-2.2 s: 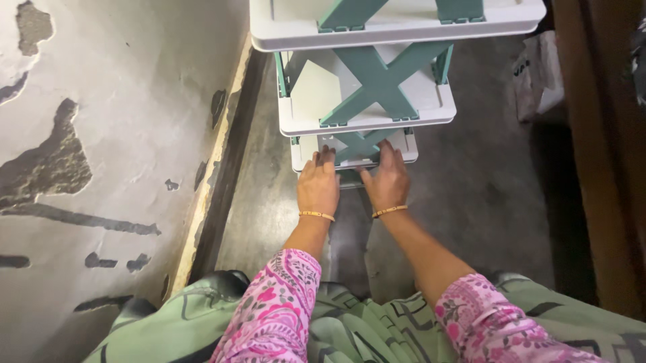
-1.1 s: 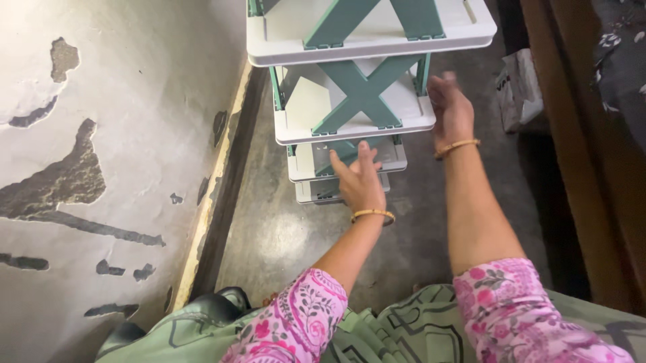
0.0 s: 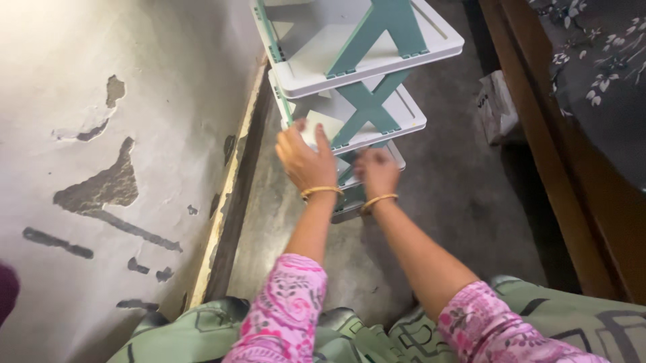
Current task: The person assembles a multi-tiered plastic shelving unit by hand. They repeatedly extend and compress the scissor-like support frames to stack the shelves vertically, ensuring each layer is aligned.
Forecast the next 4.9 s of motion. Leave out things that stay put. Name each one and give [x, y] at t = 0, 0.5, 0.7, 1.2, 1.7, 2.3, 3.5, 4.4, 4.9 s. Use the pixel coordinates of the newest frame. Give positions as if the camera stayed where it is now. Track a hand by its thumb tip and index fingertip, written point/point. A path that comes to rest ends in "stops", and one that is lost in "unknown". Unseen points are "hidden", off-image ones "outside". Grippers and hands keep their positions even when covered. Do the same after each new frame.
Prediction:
white and green plastic shelf rack: [355, 96] [369, 97] [363, 100] [361, 100] [377, 106] [369, 100] [356, 99] [353, 55] [360, 40]
left hand: [319, 129]/[303, 126] [348, 126]/[353, 141] [345, 126]/[347, 135] [340, 134]/[337, 142] [389, 131]/[364, 149] [338, 48]/[351, 63] [272, 86]/[254, 95] [323, 93]/[286, 92] [211, 17]/[230, 15]
right hand: [367, 148]/[361, 154] [417, 109]/[397, 116] [399, 113]/[385, 116] [400, 121]/[388, 123] [455, 80]/[431, 85] [437, 36]/[411, 31] [456, 90]/[437, 97] [453, 57]/[438, 21] [333, 125]/[333, 93]

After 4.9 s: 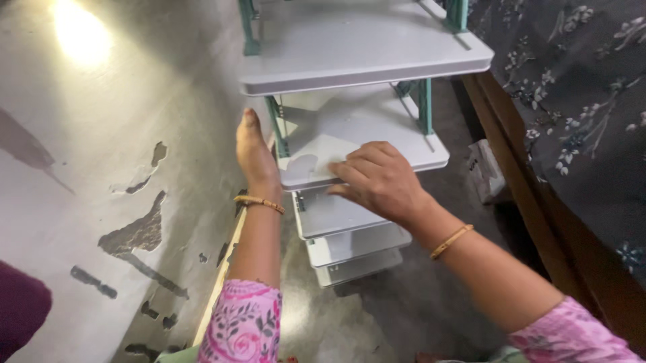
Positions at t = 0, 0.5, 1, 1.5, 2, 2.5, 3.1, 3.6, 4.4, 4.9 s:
white and green plastic shelf rack: [358, 136] [366, 138] [335, 151] [346, 150] [342, 155] [342, 149] [356, 155] [355, 165] [344, 174] [345, 178]
left hand: [250, 112]/[260, 108] [411, 182]/[394, 154] [312, 145]/[314, 152] [344, 135]/[339, 133] [405, 209]/[396, 208] [343, 150]/[353, 154] [319, 142]/[326, 142] [316, 145]/[322, 146] [310, 209]/[321, 213] [314, 204]/[325, 204]
right hand: [336, 193]/[338, 170] [442, 121]/[439, 138] [373, 167]/[386, 153] [370, 168]/[364, 161] [435, 122]/[426, 135] [405, 126]/[380, 132] [399, 142]/[386, 144] [397, 145]/[382, 143] [381, 209]/[371, 225] [374, 201]/[363, 205]

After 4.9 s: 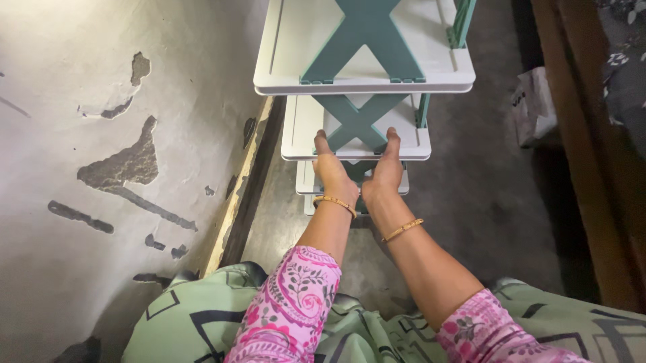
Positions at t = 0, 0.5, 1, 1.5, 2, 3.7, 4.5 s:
white and green plastic shelf rack: [358, 99] [363, 109] [361, 120] [357, 122] [360, 123] [358, 132] [352, 130]
left hand: [318, 129]/[332, 131] [317, 145]/[332, 155] [331, 181]/[336, 196] [323, 176]/[330, 184] [328, 169]/[337, 179] [344, 96]/[333, 79] [323, 95]/[333, 56]
right hand: [392, 129]/[378, 134] [404, 159]/[391, 159] [398, 181]/[392, 190] [381, 174]/[369, 177] [388, 166]/[374, 169] [401, 100]/[422, 78] [372, 111]/[415, 47]

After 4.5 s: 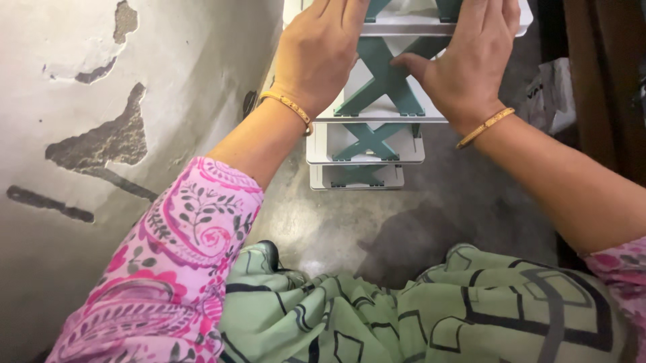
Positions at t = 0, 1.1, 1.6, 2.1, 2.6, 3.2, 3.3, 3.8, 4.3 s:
white and green plastic shelf rack: [376, 81] outside outside outside outside outside outside outside outside
left hand: [347, 40]/outside outside outside outside outside outside outside outside outside
right hand: [399, 64]/outside outside outside outside outside outside outside outside outside

